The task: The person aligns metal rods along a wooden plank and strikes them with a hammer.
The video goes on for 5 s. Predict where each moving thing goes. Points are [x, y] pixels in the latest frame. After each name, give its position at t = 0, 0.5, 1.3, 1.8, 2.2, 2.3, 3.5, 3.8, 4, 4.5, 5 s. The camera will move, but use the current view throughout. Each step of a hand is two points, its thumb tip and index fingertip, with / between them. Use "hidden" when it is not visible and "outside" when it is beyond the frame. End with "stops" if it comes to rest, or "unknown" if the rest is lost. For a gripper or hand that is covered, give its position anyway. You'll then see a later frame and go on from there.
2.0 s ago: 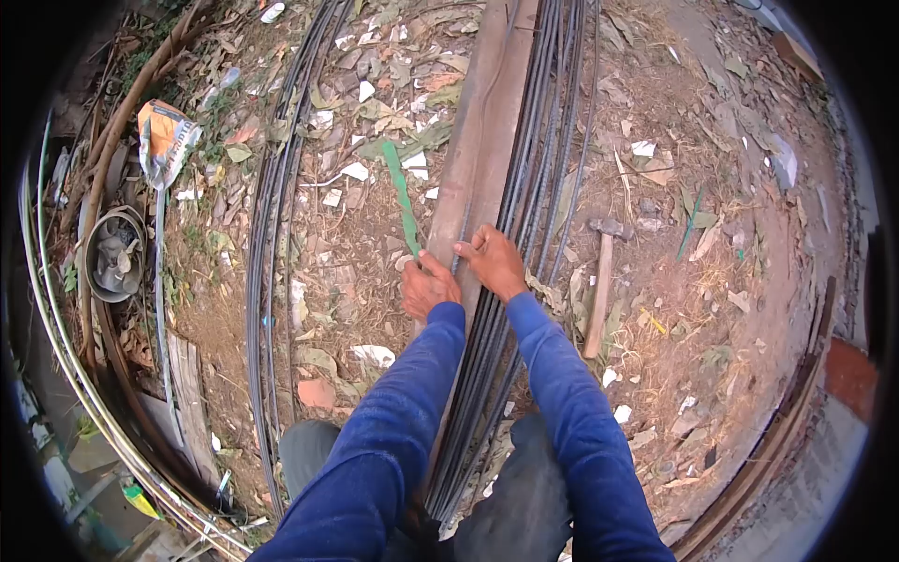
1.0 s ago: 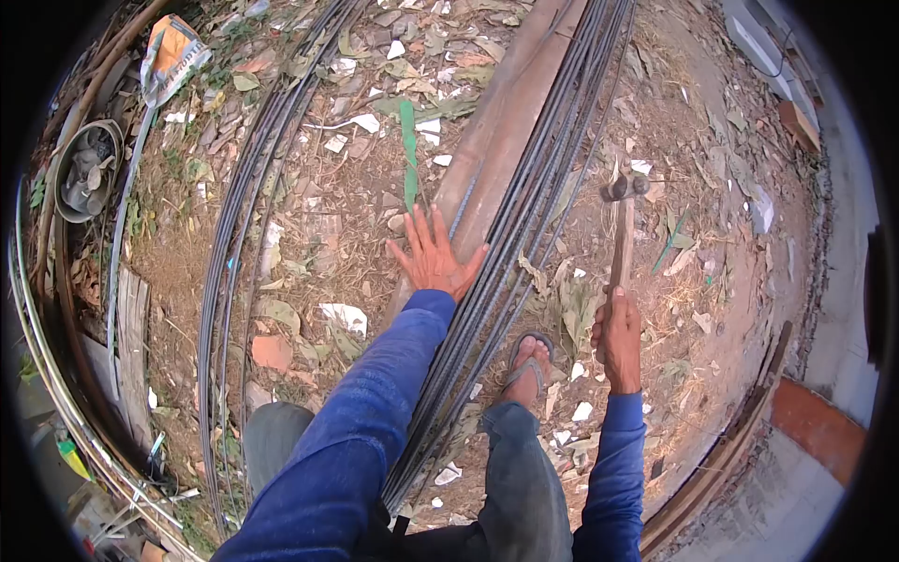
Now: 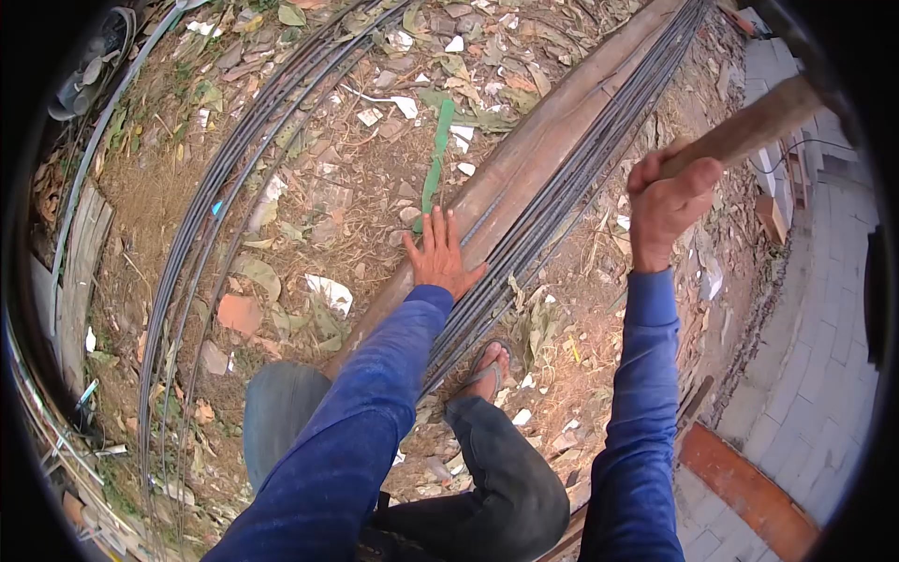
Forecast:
wooden-handled hammer: [751, 126] hidden hidden hidden [620, 181] [678, 215] [673, 340] [760, 347] [797, 423] [798, 371] [642, 233]
single long steel rebar rod: [471, 233] [468, 231] [464, 228] [459, 228] [456, 229] [456, 229] [424, 274] stops

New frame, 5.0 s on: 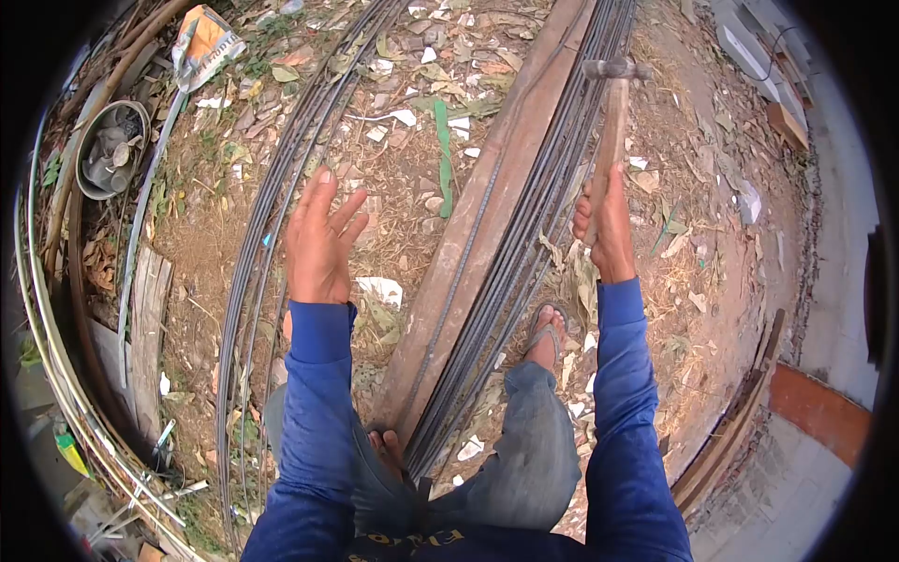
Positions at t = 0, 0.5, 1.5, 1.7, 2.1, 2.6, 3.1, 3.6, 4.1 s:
wooden-handled hammer: [614, 133] [552, 134] [736, 94] [819, 131] [598, 116] [623, 196] [617, 192] [623, 233] hidden
single long steel rebar rod: [462, 261] [462, 261] [462, 261] [462, 261] [462, 261] [464, 244] [471, 253] [476, 218] [455, 275]
left hand: [324, 176]/[321, 173] [342, 166]/[337, 167] [435, 232]/[414, 232] [452, 247]/[429, 246] [439, 227]/[423, 235] [449, 226]/[435, 237] [449, 227]/[436, 232] [461, 225]/[432, 227] [371, 450]/[390, 444]
right hand: [635, 167]/[598, 190] [586, 152]/[556, 168] [742, 119]/[704, 117] [836, 175]/[796, 120] [607, 155]/[595, 186] [635, 215]/[651, 214] [638, 214]/[652, 209] [637, 234]/[653, 231] [614, 243]/[620, 232]

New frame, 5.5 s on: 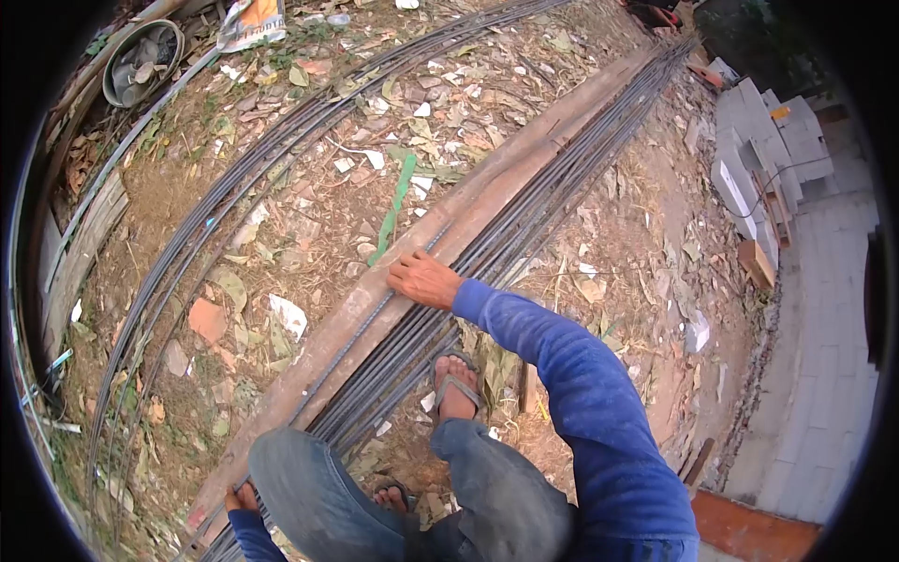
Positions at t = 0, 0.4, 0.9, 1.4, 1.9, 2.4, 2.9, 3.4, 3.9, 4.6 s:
single long steel rebar rod: [405, 278] [405, 290] [415, 306] [424, 348] [379, 400] [327, 423] [335, 410] [321, 376] [408, 320] [398, 305]
left hand: [225, 481]/[233, 477] [215, 492]/[223, 487] [207, 494]/[214, 491] [204, 490]/[214, 489] [219, 491]/[228, 495] [194, 512]/[198, 497] [211, 519]/[219, 508] [209, 509]/[218, 493] [213, 483]/[233, 473] [212, 456]/[203, 470]
right hand: [403, 286]/[399, 283] [407, 296]/[404, 287] [414, 318]/[417, 301] [434, 345]/[450, 324] [438, 345]/[472, 327] [445, 341]/[462, 325] [435, 316]/[474, 295] [408, 287]/[443, 269] [400, 317]/[437, 305] [392, 309]/[411, 294]

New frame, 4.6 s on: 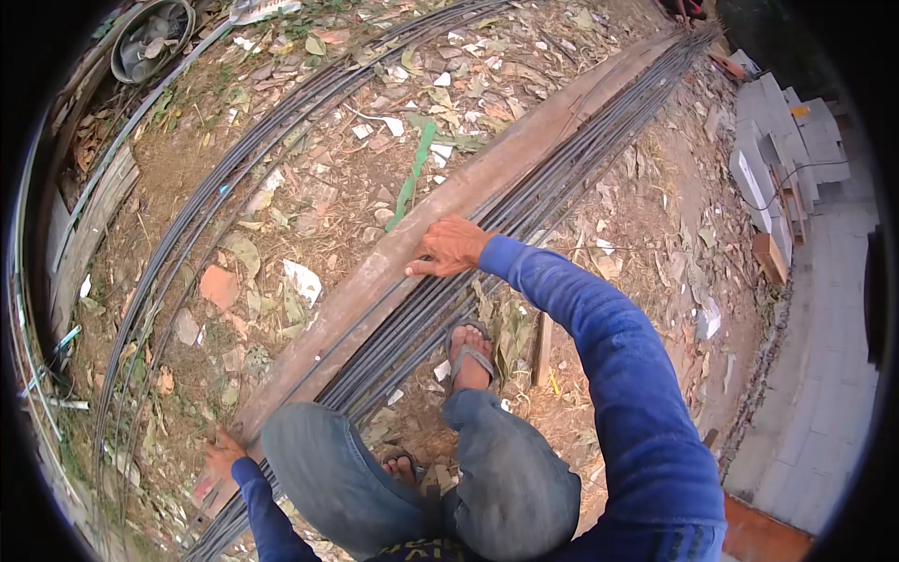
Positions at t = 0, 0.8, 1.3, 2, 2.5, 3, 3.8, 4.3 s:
wooden-handled hammer: [542, 344] [542, 344] [542, 344] [542, 344] [542, 344] [554, 308] [613, 210] [621, 221]
single long steel rebar rod: [416, 270] [404, 274] [397, 278] [409, 268] [422, 252] [426, 251] [437, 240] [426, 255]
left hand: [220, 425]/[211, 440] [262, 369]/[262, 370] [267, 366]/[268, 374] [291, 254]/[293, 260] [380, 234]/[376, 245] [443, 270]/[401, 220] [429, 218]/[401, 221] [416, 215]/[397, 220]
right hand: [410, 273]/[429, 260] [390, 244]/[393, 217] [391, 243]/[392, 222] [395, 244]/[401, 223] [398, 243]/[401, 223] [541, 336]/[558, 333] [584, 250]/[567, 256] [596, 246]/[586, 253]

